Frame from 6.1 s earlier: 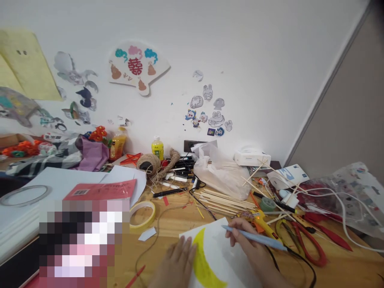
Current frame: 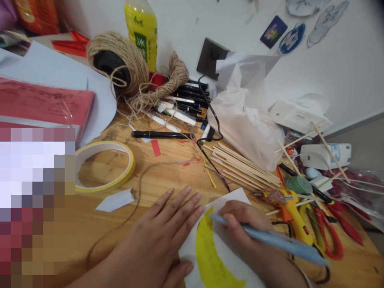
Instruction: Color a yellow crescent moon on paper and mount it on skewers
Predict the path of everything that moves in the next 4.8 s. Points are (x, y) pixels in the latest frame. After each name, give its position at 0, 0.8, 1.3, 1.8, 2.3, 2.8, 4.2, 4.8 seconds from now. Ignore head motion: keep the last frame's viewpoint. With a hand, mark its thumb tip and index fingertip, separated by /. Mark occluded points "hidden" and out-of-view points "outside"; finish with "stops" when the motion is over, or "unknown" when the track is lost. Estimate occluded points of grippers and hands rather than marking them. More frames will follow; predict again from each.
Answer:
light blue pen: (269, 238) (258, 247) (255, 257) (253, 266) (253, 265) (253, 263) (255, 261) (256, 258)
left hand: (188, 257)/(206, 213) (181, 256)/(210, 216) (181, 260)/(209, 220) (184, 257)/(208, 217) stops
right hand: (226, 212)/(222, 227) (214, 231)/(219, 252) unknown

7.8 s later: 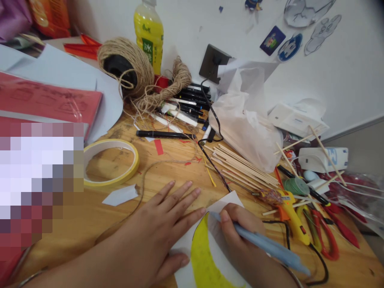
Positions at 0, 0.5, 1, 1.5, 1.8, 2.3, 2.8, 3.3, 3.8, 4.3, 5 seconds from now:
white paper with yellow crescent moon: (216, 258) (218, 252) (216, 246) (209, 265) (203, 264) stops
light blue pen: (259, 242) (279, 237) (278, 230) (259, 258) (249, 259) (243, 262) stops
left hand: (188, 254)/(209, 211) (182, 243)/(206, 207) (181, 249)/(191, 199) (180, 253)/(200, 202) (185, 257)/(202, 208) (187, 255)/(202, 207) (188, 257)/(200, 206) (187, 256)/(201, 207) (187, 255)/(201, 205) (190, 255)/(201, 206) (191, 254)/(201, 205)
right hand: (224, 210)/(225, 232) (245, 210)/(244, 208) (250, 199)/(251, 192) (219, 235)/(218, 247) (211, 237)/(211, 251) (205, 237)/(204, 252) (203, 239)/(203, 258) (203, 240)/(203, 258) (204, 238)/(202, 254) (206, 236)/(204, 252) (208, 233)/(204, 247)

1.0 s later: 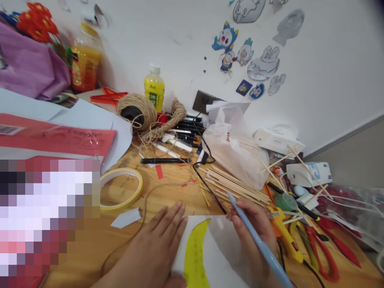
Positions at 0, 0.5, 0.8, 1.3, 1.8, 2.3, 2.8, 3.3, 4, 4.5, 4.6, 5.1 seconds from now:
white paper with yellow crescent moon: (210, 262) (202, 278) (196, 273) stops
light blue pen: (259, 241) (244, 268) (238, 273) (234, 277) (231, 277) (231, 279) (232, 277) (232, 276) (233, 276) (234, 277) stops
left hand: (180, 275)/(189, 220) (179, 278)/(197, 223) (184, 281)/(199, 228) (186, 279)/(198, 227) (186, 281)/(197, 226) (186, 280)/(197, 227) (186, 279)/(198, 226) stops
right hand: (236, 215)/(236, 209) (211, 250)/(211, 262) (205, 253)/(207, 270) (201, 255)/(201, 272) (198, 255)/(200, 278) (198, 256)/(200, 279) (199, 254)/(199, 275) (200, 251)/(201, 272) (202, 250)/(201, 267) (203, 249)/(202, 265) stops

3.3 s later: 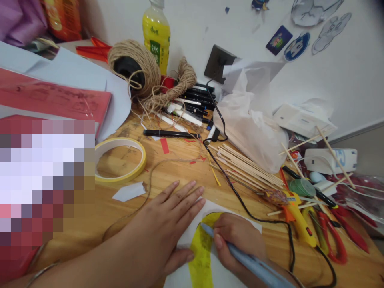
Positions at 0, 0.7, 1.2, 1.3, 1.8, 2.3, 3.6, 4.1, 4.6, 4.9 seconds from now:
light blue pen: (247, 259) (247, 260) (248, 259) (248, 259) (250, 258) (270, 248) (246, 262) stops
right hand: (212, 232)/(209, 249) (213, 230)/(209, 244) (214, 229)/(210, 242) (215, 229)/(210, 243) (214, 229)/(210, 241) (236, 217)/(232, 219) (212, 233)/(215, 257) (214, 234)/(211, 257) stops

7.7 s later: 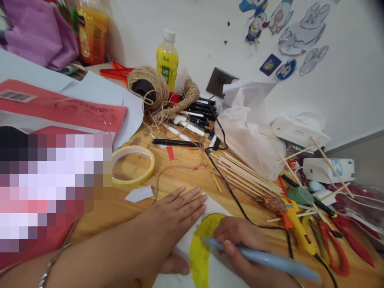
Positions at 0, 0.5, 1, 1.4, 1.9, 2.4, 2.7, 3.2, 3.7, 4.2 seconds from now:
light blue pen: (260, 257) (248, 255) (246, 257) (245, 259) (245, 257) (248, 256) stops
right hand: (223, 242)/(217, 251) (216, 239)/(207, 250) (216, 240)/(207, 252) (215, 241)/(208, 253) (217, 239)/(209, 252) (217, 235)/(210, 245) (217, 235)/(210, 244) (217, 231)/(213, 243) (219, 230)/(214, 241) (220, 230)/(215, 241)

